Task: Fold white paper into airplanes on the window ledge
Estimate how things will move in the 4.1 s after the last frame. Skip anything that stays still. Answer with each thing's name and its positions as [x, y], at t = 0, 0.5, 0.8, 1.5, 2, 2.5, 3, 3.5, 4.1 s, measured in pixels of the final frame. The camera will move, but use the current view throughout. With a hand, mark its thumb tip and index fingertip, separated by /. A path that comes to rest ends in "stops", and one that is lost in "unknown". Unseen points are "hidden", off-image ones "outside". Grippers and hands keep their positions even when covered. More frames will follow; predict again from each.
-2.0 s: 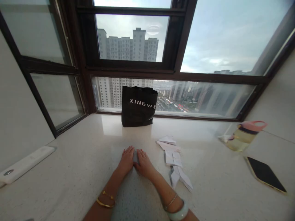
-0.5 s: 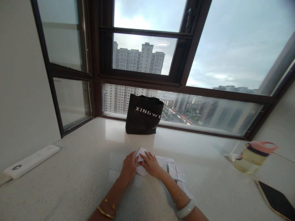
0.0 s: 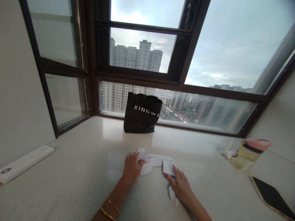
pile of folded white papers: [158, 165] [148, 153] [151, 159] [147, 163] [144, 169] [147, 159] [142, 164] [142, 159] [144, 152]
left hand: [142, 162]/[139, 154] [147, 154]/[148, 149] [134, 145]/[134, 140] [145, 147]/[146, 143] [133, 156]/[132, 152] [144, 141]/[143, 134] [141, 151]/[142, 149] [136, 136]/[136, 132] [146, 151]/[146, 146]
right hand: [168, 177]/[174, 168] [148, 151]/[147, 145] [163, 145]/[161, 141] [150, 146]/[148, 142] [158, 155]/[157, 153] [154, 141]/[152, 136] [145, 153]/[145, 151] [158, 140]/[155, 137] [144, 154]/[142, 148]

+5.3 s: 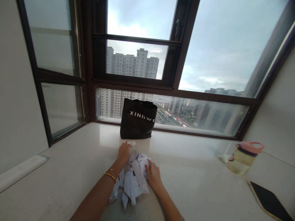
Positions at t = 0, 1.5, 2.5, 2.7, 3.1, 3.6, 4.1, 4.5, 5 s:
pile of folded white papers: [133, 176] [135, 182] [132, 180] [134, 179] [133, 178] [127, 174] [111, 170] [99, 170] [99, 170]
right hand: [147, 167]/[147, 161] [145, 161]/[141, 165] [147, 163]/[148, 159] [149, 162]/[149, 159] [148, 162]/[147, 160] [145, 163]/[141, 162] [148, 162]/[146, 158] [145, 163]/[144, 160] [146, 173]/[140, 164]

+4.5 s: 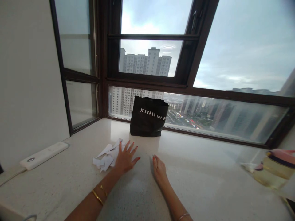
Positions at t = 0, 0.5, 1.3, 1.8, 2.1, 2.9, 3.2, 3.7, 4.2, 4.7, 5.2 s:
pile of folded white papers: [109, 157] [109, 157] [109, 157] [109, 157] [109, 157] [109, 157] [109, 157] [118, 157] [140, 167] [143, 176] [148, 180]
left hand: [139, 158]/[138, 149] [149, 168]/[150, 161] [149, 168]/[150, 160] [150, 168]/[150, 161] [149, 168]/[150, 161] [149, 168]/[150, 161] [147, 164]/[150, 157] [123, 152]/[119, 148] [141, 159]/[136, 150] [145, 167]/[146, 161] [140, 152]/[137, 146]
right hand: [154, 159]/[153, 156] [155, 169]/[149, 161] [154, 169]/[149, 160] [154, 169]/[148, 160] [153, 167]/[149, 161] [153, 169]/[149, 162] [153, 168]/[150, 160] [152, 169]/[150, 156] [156, 158]/[154, 154] [148, 161]/[148, 155] [152, 159]/[149, 156]

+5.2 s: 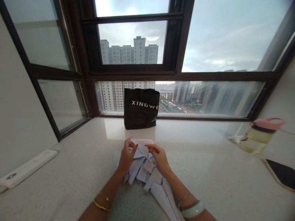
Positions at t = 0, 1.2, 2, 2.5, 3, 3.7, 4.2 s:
white folded paper hearts: hidden [138, 141] [148, 149] [146, 154] [145, 152] [143, 151] [135, 146]
left hand: [136, 145]/[132, 139] [134, 144]/[136, 144] [142, 151]/[142, 150] [145, 154]/[149, 160] [144, 154]/[150, 165] [140, 149]/[149, 163] [131, 142]/[142, 155]
right hand: [150, 149]/[146, 147] [153, 151]/[154, 152] [156, 147]/[150, 151] [149, 155]/[147, 149] [149, 155]/[146, 146] [145, 149]/[146, 156] [144, 140]/[141, 146]

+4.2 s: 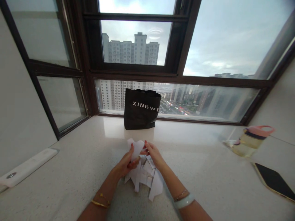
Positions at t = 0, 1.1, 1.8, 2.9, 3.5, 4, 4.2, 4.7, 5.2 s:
white folded paper hearts: [136, 149] [141, 151] [143, 153] [142, 154] [127, 142] [145, 153] [153, 143] [170, 142] [172, 142]
left hand: [132, 144]/[143, 157] [131, 144]/[136, 159] [142, 152]/[146, 167] [148, 164]/[141, 170] [121, 139]/[133, 149] [144, 155]/[145, 171] [147, 159]/[146, 154] [140, 154]/[141, 154] [139, 153]/[140, 154]
right hand: [145, 142]/[141, 148] [151, 151]/[147, 148] [148, 155]/[143, 149] [138, 151]/[137, 152] [153, 147]/[150, 146] [145, 158]/[146, 158] [156, 145]/[158, 148] [174, 144]/[177, 142] [155, 160]/[159, 157]

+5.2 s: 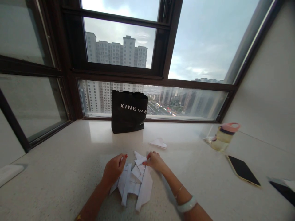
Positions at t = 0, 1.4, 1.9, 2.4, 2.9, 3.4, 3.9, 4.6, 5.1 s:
white folded paper square: hidden [124, 154] [124, 154] [127, 159] [128, 158] [134, 160] [132, 161] [136, 165] [129, 157]
white folded paper square: [139, 169] [139, 172] [140, 173] [150, 162] [149, 163] [142, 169] [139, 167] [137, 168] [130, 159]
left hand: [126, 159]/[127, 159] [124, 154]/[125, 151] [124, 155]/[120, 145] [127, 158]/[118, 150] [128, 158]/[125, 148] [136, 166]/[135, 159] [137, 168]/[135, 154] [133, 160]/[138, 161] [129, 157]/[127, 149]
right hand: [144, 164]/[147, 160] [140, 169]/[142, 166] [140, 169]/[143, 166] [148, 154]/[146, 154] [147, 154]/[145, 154] [143, 156]/[142, 149] [139, 159]/[138, 153] [139, 160]/[137, 156] [145, 153]/[145, 149]

